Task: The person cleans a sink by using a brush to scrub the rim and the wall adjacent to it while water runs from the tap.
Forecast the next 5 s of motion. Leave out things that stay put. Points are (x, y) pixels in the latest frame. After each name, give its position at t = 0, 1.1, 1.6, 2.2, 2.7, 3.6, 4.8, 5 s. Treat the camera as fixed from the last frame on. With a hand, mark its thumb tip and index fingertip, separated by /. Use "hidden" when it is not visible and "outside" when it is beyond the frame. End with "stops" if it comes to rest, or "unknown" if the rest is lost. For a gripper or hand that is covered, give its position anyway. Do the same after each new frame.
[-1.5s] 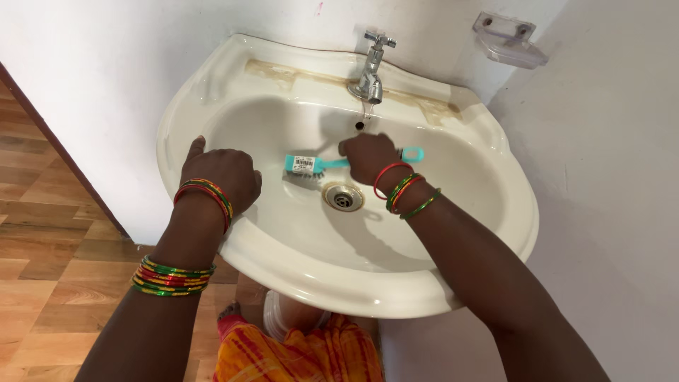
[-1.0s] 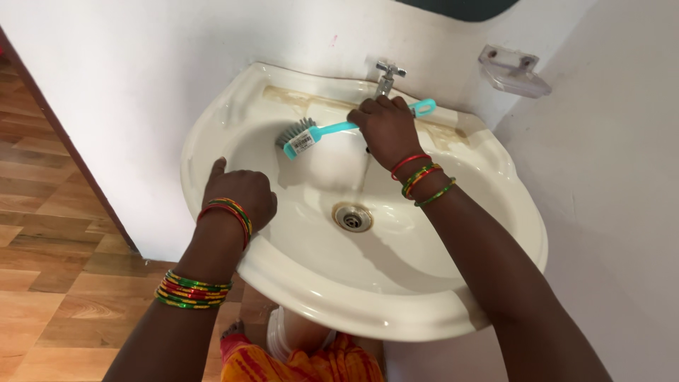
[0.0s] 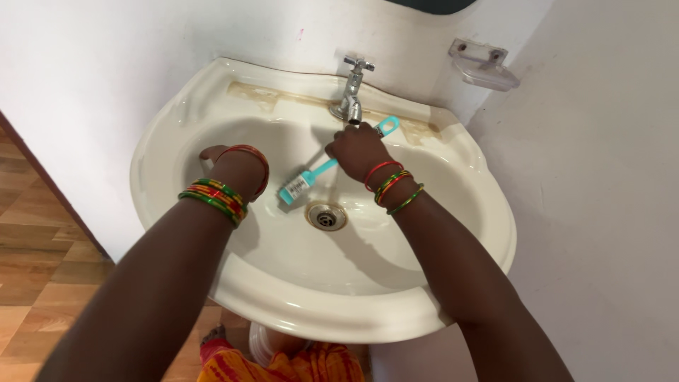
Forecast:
turquoise scrub brush: (331, 163) (356, 136) (356, 131) (353, 146) (352, 160) (346, 157) (373, 124) (359, 128)
left hand: (243, 200)/(242, 184) (288, 170)/(288, 145) (289, 172)/(285, 148) (293, 174)/(284, 159) (291, 178)/(284, 162) (281, 194)/(267, 182) (289, 167)/(281, 137) (290, 169)/(284, 134)
right hand: (342, 153)/(339, 157) (372, 131)/(361, 134) (373, 125)/(363, 130) (367, 137)/(365, 141) (360, 146)/(363, 151) (363, 149)/(360, 154) (390, 125)/(382, 121) (371, 130)/(365, 123)

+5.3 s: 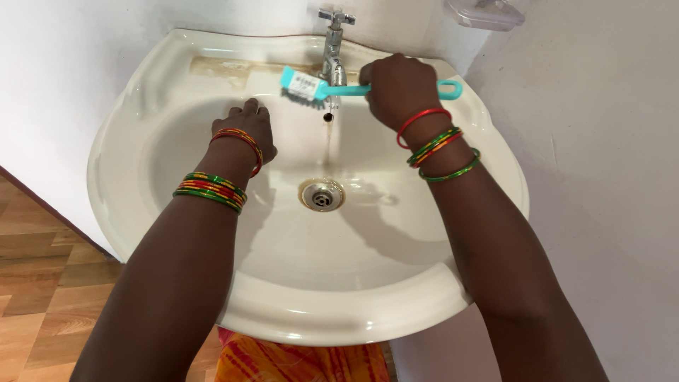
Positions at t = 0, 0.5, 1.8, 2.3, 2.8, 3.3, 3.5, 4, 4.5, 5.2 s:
turquoise scrub brush: (359, 90) (353, 93) (332, 96) (330, 94) (326, 92) (314, 99) (315, 106) (318, 96) (333, 83) (336, 85)
left hand: (268, 150)/(259, 115) (268, 150)/(260, 109) (248, 133)/(250, 96) (251, 136)/(252, 97) (290, 145)/(282, 90) (310, 133)/(308, 82) (311, 119)/(308, 94) (301, 114)/(298, 78) (284, 140)/(272, 97) (271, 141)/(260, 98)
right hand: (375, 90)/(366, 87) (367, 96)/(362, 89) (352, 98)/(349, 98) (352, 100)/(351, 99) (348, 99)/(346, 97) (326, 117)/(335, 108) (317, 122)/(329, 113) (327, 116)/(331, 92) (349, 96)/(356, 91) (355, 96)/(364, 93)

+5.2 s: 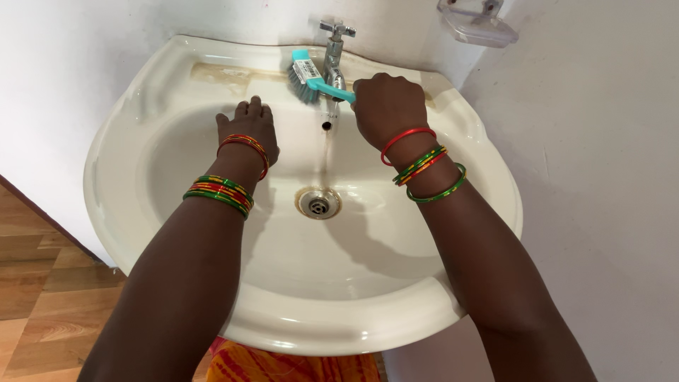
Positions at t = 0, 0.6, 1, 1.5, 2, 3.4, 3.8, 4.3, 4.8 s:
turquoise scrub brush: (339, 94) (336, 72) (333, 76) (332, 85) (330, 90) (321, 85) (321, 83) (319, 78) (314, 79)
right hand: (358, 105)/(366, 103) (365, 87)/(358, 83) (358, 91)/(355, 84) (362, 95)/(357, 91) (361, 100)/(359, 94) (352, 85)/(344, 86) (352, 86)/(345, 86) (347, 85)/(344, 83) (350, 82)/(331, 74)

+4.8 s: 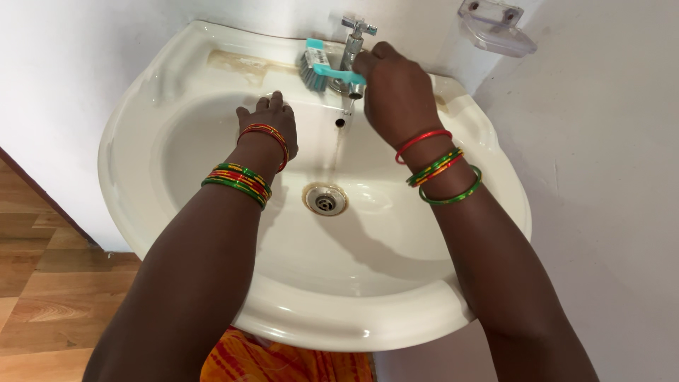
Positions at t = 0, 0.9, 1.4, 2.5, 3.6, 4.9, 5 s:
turquoise scrub brush: (341, 74) (337, 78) (329, 64) (327, 66) (309, 66) (288, 36) (287, 34)
left hand: (288, 143)/(282, 106) (281, 140)/(280, 115) (280, 140)/(281, 118) (269, 128)/(271, 93) (264, 123)/(264, 90) (255, 121)/(250, 103) (255, 121)/(250, 103)
right hand: (377, 81)/(358, 71) (345, 86)/(333, 71) (351, 69)/(339, 53) (351, 73)/(342, 55) (333, 78)/(326, 58) (307, 34)/(294, 20) (306, 32)/(295, 21)

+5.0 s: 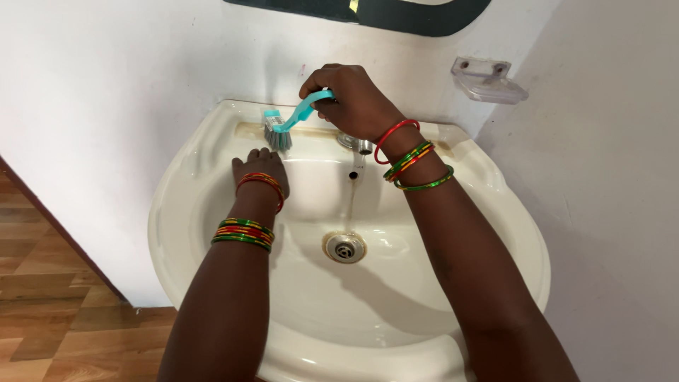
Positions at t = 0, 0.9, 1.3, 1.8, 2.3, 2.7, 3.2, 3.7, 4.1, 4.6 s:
turquoise scrub brush: (301, 109) (284, 115) (273, 113) (268, 114) (266, 115) (290, 101) (288, 103) (281, 105) (325, 96) (317, 105)
left hand: (274, 179)/(269, 163) (265, 180)/(261, 163) (264, 182)/(256, 159) (260, 178)/(248, 151) stops
right hand: (317, 107)/(307, 99) (292, 116)/(285, 106) (284, 113)/(277, 105) (286, 115)/(275, 103) (287, 116)/(272, 106) (307, 103)/(298, 90) (309, 106)/(291, 95) (319, 107)/(289, 99) (369, 91)/(343, 82) (349, 113)/(330, 102)

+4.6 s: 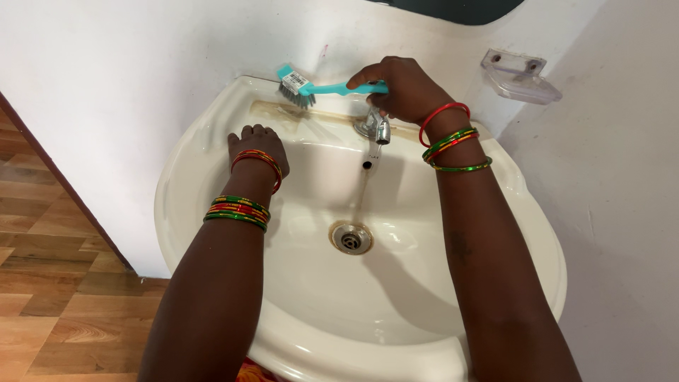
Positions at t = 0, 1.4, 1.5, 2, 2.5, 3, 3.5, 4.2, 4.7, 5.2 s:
turquoise scrub brush: (339, 89) (366, 89) (360, 87) (363, 89) (359, 85) (357, 89) (361, 89) (359, 84) (325, 88) (284, 89)
right hand: (373, 100)/(353, 87) (389, 88)/(375, 84) (386, 85)/(368, 83) (384, 87)/(368, 84) (381, 85)/(363, 84) (381, 88)/(361, 84) (383, 90)/(367, 77) (385, 85)/(369, 77) (340, 93)/(326, 83) (307, 103)/(291, 89)

